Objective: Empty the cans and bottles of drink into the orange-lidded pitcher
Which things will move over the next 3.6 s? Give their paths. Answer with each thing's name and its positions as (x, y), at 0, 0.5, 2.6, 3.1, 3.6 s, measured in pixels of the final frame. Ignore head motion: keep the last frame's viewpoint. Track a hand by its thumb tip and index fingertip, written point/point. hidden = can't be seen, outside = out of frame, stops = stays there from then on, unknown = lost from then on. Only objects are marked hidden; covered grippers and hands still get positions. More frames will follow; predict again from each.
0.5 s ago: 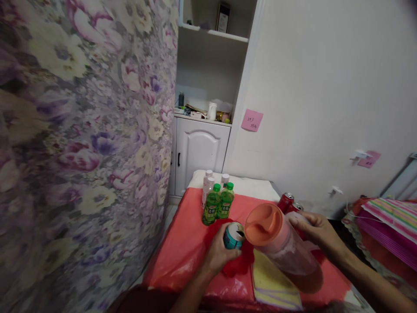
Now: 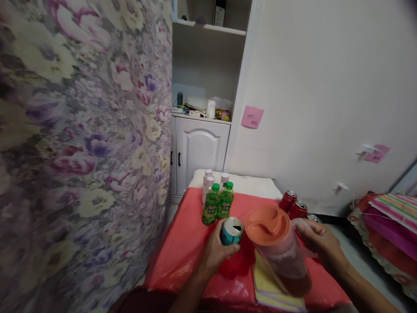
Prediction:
clear pitcher with orange lid: (279, 250) (285, 229) (277, 231) stops
teal drink can: (231, 232) (232, 232) (239, 238) (243, 242) (255, 256)
left hand: (238, 249)/(234, 222) (240, 244)/(233, 220) (246, 249)/(234, 226) (248, 255)/(238, 228) (246, 262)/(247, 234)
right hand: (296, 223)/(303, 238) (319, 222)/(315, 233) (305, 284)/(304, 271) (242, 260)/(248, 233) (245, 275)/(257, 243)

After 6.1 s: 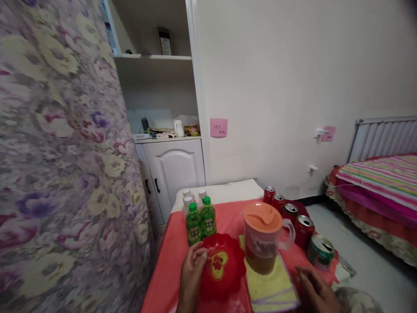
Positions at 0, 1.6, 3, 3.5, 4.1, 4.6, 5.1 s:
green plastic bottle: (194, 227) (193, 227) (205, 260) (211, 263) stops
green bottle cap: (192, 206) (192, 208) (235, 261) (244, 276) (243, 274) stops
left hand: (207, 250)/(203, 245) (198, 226)/(190, 217) (205, 266)/(211, 245) (207, 268)/(223, 252) (206, 270)/(221, 252) stops

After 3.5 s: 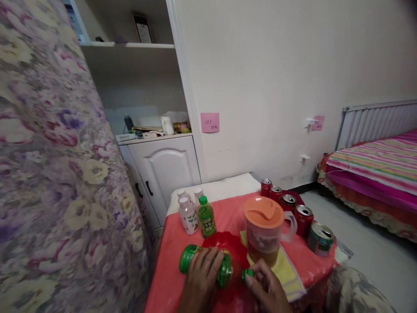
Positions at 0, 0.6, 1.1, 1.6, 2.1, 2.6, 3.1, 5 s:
green plastic bottle: (212, 266) (212, 267) (212, 268) (213, 267) (210, 260) (203, 252) (206, 255) hidden
green bottle cap: (248, 276) (247, 274) (247, 272) (247, 272) (279, 274) (295, 255) (295, 257) hidden
left hand: (209, 273)/(224, 254) (208, 275)/(223, 253) (208, 277)/(222, 253) (209, 276)/(223, 253) (215, 268)/(212, 247) (213, 254)/(198, 237) (210, 248)/(198, 233) unknown
right hand: (246, 277)/(249, 281) (245, 277)/(245, 273) (245, 282)/(245, 268) (247, 278)/(247, 269) (271, 278)/(272, 277) (293, 257)/(292, 253) (296, 258)/(295, 252) (275, 197)/(283, 211)

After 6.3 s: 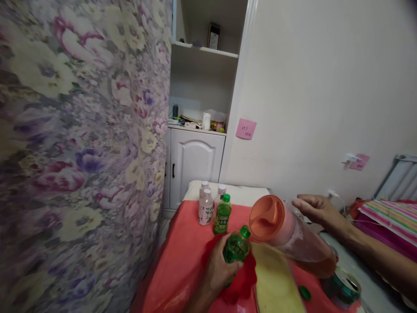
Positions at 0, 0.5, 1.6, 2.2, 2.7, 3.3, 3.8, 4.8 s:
right hand: (292, 200)/(310, 216) (290, 199)/(309, 213) (290, 198)/(309, 211) (289, 198)/(308, 210) stops

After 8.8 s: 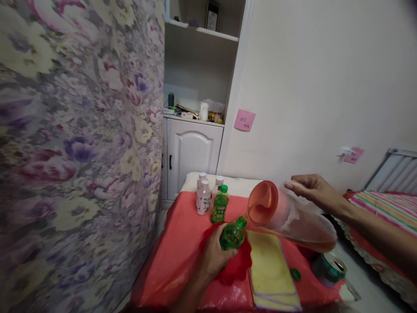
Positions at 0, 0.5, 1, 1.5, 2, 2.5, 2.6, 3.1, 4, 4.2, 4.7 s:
clear pitcher with orange lid: (290, 218) (289, 219) (286, 220) (277, 228) (276, 226) (279, 230) stops
green bottle cap: (295, 274) (295, 274) (295, 274) (295, 274) (295, 274) (295, 274) (295, 274) (295, 274) (303, 280) (291, 282) (251, 234)
left hand: (235, 252)/(233, 225) (235, 252)/(234, 226) (234, 252)/(233, 226) (234, 250)/(230, 223) (236, 244)/(228, 221) (236, 241)/(226, 221) (236, 240)/(225, 221) (236, 239)/(226, 221) (238, 244)/(231, 223) (238, 246)/(232, 223) (240, 251)/(234, 225)
right hand: (285, 185)/(303, 195) (284, 186)/(302, 196) (283, 187)/(301, 198) (294, 195)/(306, 212) (304, 217)/(307, 232) (308, 226)/(307, 240) (310, 229)/(306, 241) (310, 257)/(302, 251) (303, 279)/(301, 281) (289, 284)/(287, 277) (250, 239)/(250, 230)

